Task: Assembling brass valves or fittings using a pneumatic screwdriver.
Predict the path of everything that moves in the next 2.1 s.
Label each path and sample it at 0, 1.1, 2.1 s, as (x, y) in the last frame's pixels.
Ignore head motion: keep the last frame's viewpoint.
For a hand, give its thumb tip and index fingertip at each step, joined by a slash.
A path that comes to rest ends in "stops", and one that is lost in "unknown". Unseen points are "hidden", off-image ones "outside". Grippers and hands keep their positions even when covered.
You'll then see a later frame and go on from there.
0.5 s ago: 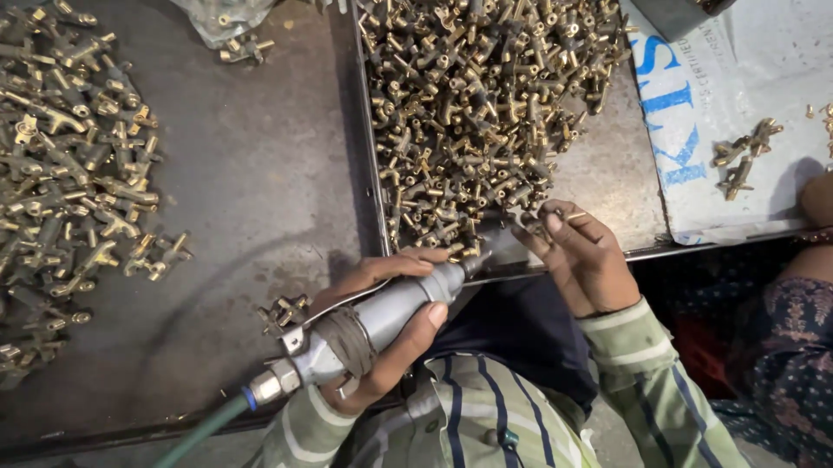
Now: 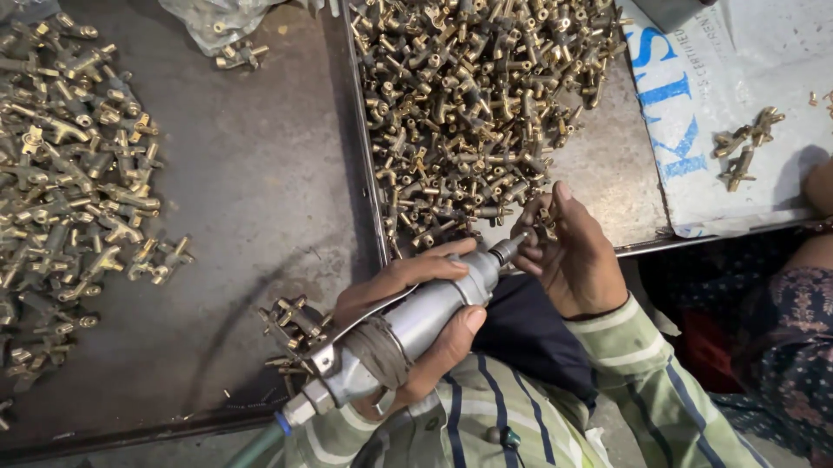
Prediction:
silver pneumatic screwdriver: (406, 328) (408, 339) (384, 329)
left hand: (477, 315)/(461, 267) (475, 331)/(453, 270) (447, 318)/(433, 275)
right hand: (565, 190)/(531, 219) (546, 203)/(537, 238) (561, 193)/(527, 217)

